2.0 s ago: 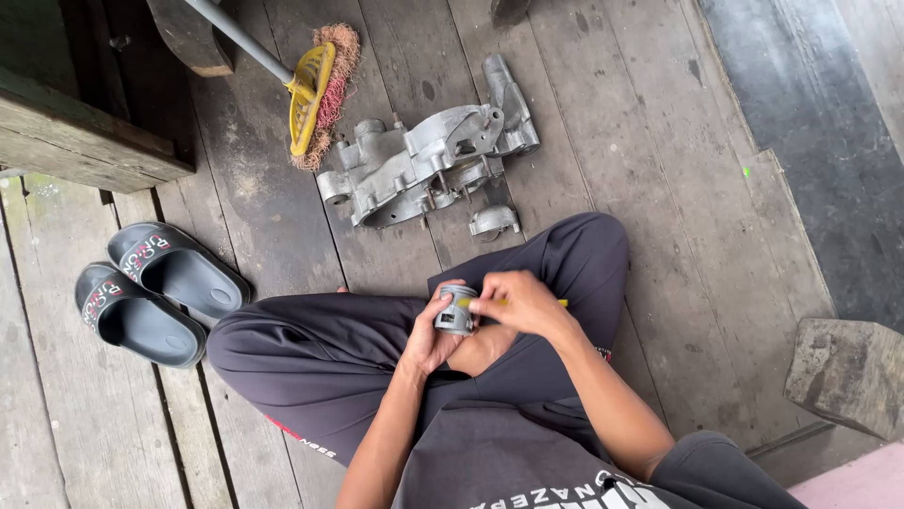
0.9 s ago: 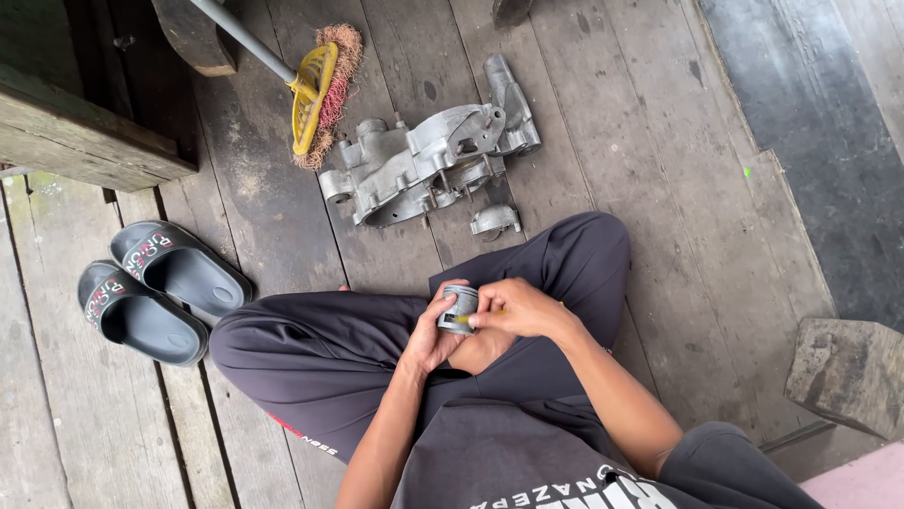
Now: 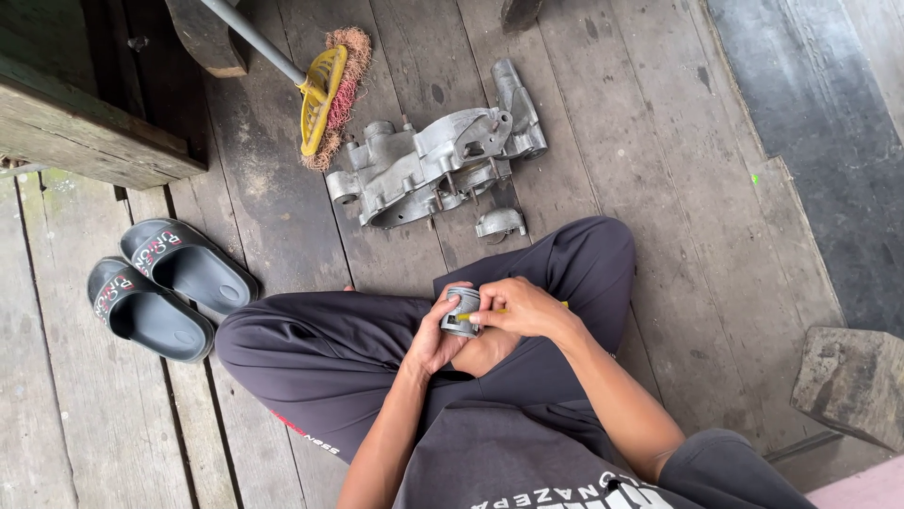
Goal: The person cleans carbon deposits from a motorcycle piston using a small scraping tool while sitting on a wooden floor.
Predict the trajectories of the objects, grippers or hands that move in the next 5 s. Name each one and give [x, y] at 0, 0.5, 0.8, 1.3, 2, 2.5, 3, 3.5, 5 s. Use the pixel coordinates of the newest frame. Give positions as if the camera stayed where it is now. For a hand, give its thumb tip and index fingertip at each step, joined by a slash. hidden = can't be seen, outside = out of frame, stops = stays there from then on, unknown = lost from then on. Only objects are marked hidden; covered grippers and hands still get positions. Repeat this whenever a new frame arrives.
right hand: [476, 319]/[481, 317] [484, 322]/[489, 322] [474, 324]/[480, 335] [473, 321]/[481, 335] [487, 299]/[494, 315] [483, 327]/[492, 339] [489, 325]/[498, 337] [484, 300]/[498, 316] [479, 330]/[493, 345]

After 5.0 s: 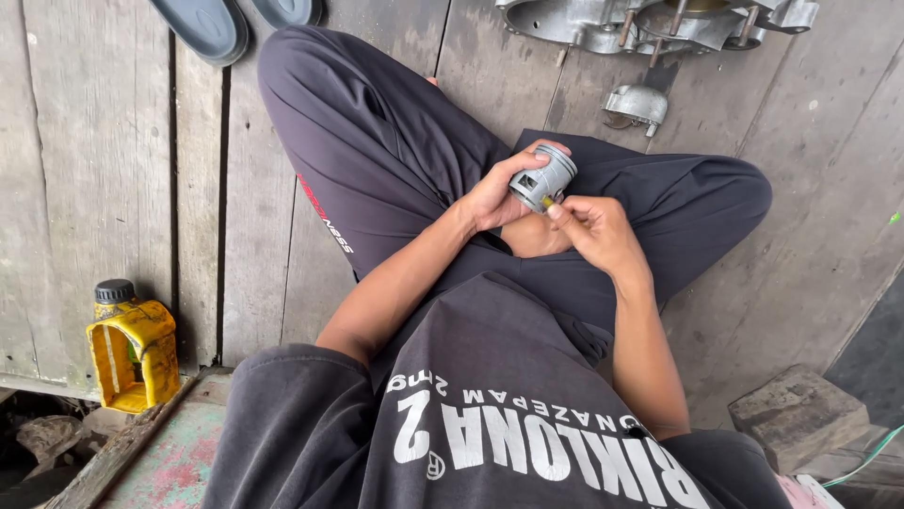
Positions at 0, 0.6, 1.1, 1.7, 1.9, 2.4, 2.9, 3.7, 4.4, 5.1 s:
small yellow scraping tool: [561, 211] [576, 201] [569, 209] [563, 219] [585, 192] [581, 196] [580, 195] [585, 188] [572, 224] [581, 212]
right hand: [553, 208]/[558, 231] [568, 195]/[567, 219] [559, 199]/[557, 218] [547, 212]/[554, 228] [578, 184]/[577, 207] [574, 187]/[576, 217] [573, 187]/[575, 214] [580, 182]/[579, 206] [549, 210]/[550, 231] [565, 196]/[564, 221]

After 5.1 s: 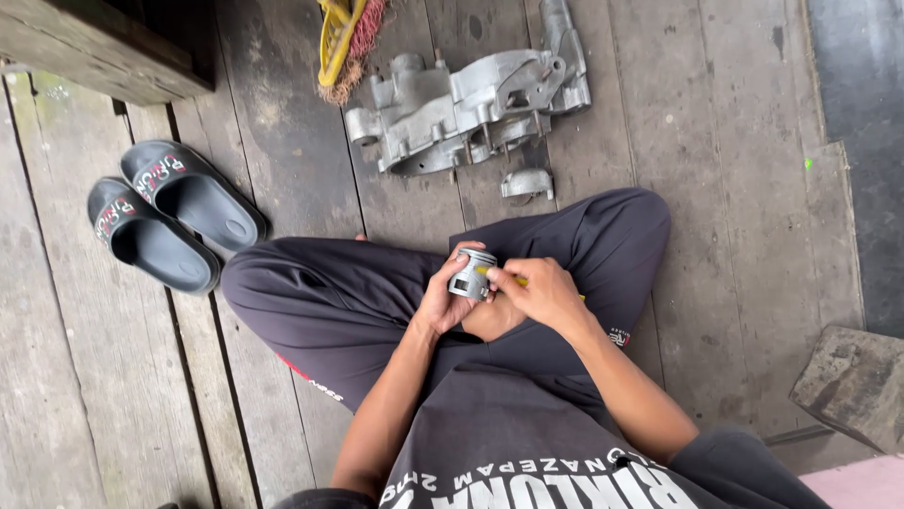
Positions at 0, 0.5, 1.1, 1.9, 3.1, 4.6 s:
small yellow scraping tool: [514, 279] [505, 281] [499, 302] [501, 301] [506, 280] [509, 287]
right hand: [493, 273]/[506, 291] [489, 275]/[506, 294] [483, 298]/[501, 314] [486, 298]/[505, 313] [494, 271]/[515, 296] [495, 285]/[511, 300]

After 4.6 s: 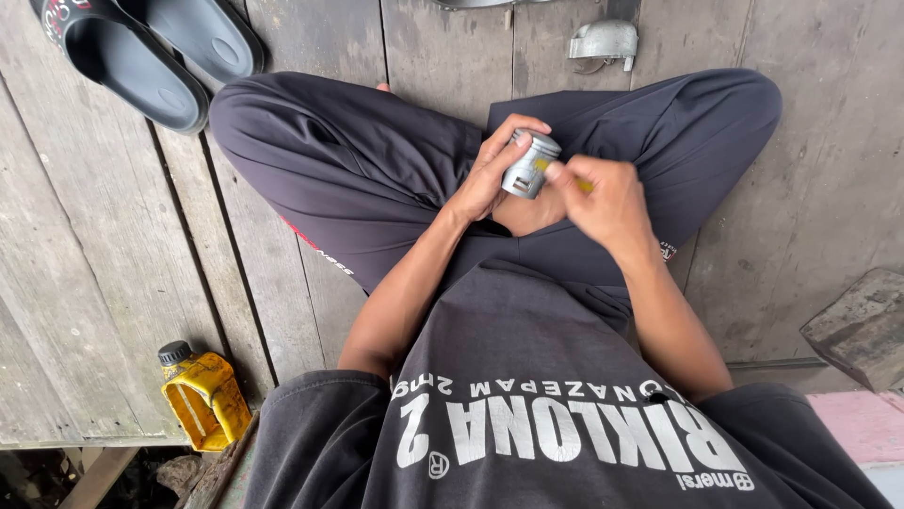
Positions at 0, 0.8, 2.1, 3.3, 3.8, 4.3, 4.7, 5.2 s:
small yellow scraping tool: [568, 177] [575, 175] [577, 176] [560, 186] [563, 179] [571, 161] [553, 196] [553, 196]
right hand: [552, 172]/[565, 193] [562, 161]/[581, 194] [564, 167]/[577, 197] [546, 178]/[563, 204] [551, 172]/[568, 198] [560, 152]/[580, 185] [539, 189]/[556, 210] [536, 186]/[558, 209]

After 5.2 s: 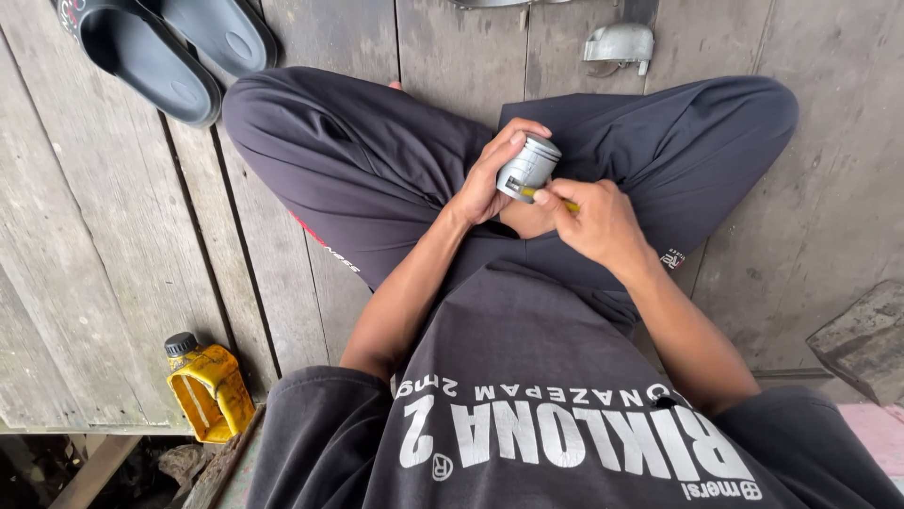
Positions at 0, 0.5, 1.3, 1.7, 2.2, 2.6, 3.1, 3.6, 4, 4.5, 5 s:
silver motorcycle piston: [528, 167] [522, 165] [518, 167] [511, 154] [523, 155] [522, 152] [524, 161] [519, 160] [520, 153] [525, 159] [527, 159]
small yellow scraping tool: [557, 201] [554, 202] [559, 189] [557, 176] [571, 157] [577, 156] [562, 181] [546, 199] [562, 177] [573, 165] [573, 167]
left hand: [521, 136]/[548, 134] [511, 133]/[541, 130] [500, 126]/[541, 133] [492, 117]/[539, 124] [500, 125]/[543, 115] [502, 118]/[549, 125] [514, 129]/[547, 130] [502, 124]/[544, 128] [501, 119]/[546, 121] [510, 127]/[548, 124] [510, 127]/[548, 124]
right hand: [540, 191]/[561, 214] [537, 190]/[563, 219] [541, 176]/[567, 212] [537, 163]/[560, 206] [564, 144]/[583, 188] [566, 144]/[587, 185] [541, 172]/[565, 201] [524, 189]/[549, 220] [545, 167]/[564, 202] [561, 153]/[585, 193] [559, 157]/[582, 196]

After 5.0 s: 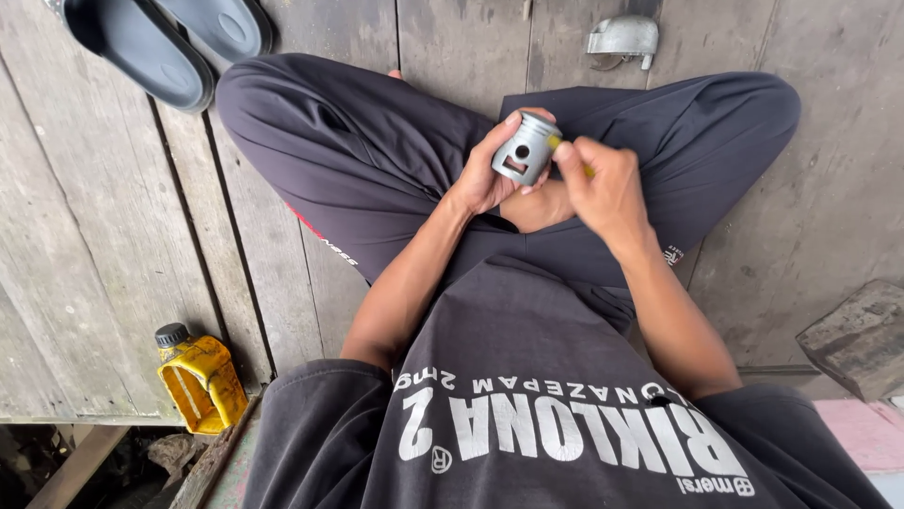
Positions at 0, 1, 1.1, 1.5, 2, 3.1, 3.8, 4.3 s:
silver motorcycle piston: [527, 150] [535, 151] [533, 152] [555, 165] [544, 153] [534, 151] [536, 157] [525, 160]
small yellow scraping tool: [573, 158] [581, 153] [571, 171] [621, 151] [576, 167] [588, 147] [581, 167] [573, 171]
left hand: [510, 116]/[549, 114] [523, 124]/[548, 115] [524, 125]/[547, 114] [538, 141]/[564, 126] [525, 129]/[549, 111] [534, 141]/[537, 111] [526, 137]/[553, 120] [502, 118]/[549, 120]
right hand: [560, 147]/[583, 187] [572, 142]/[590, 182] [559, 154]/[581, 194] [613, 137]/[631, 184] [565, 155]/[585, 195] [581, 133]/[593, 177] [570, 154]/[570, 164] [571, 168]/[555, 127]

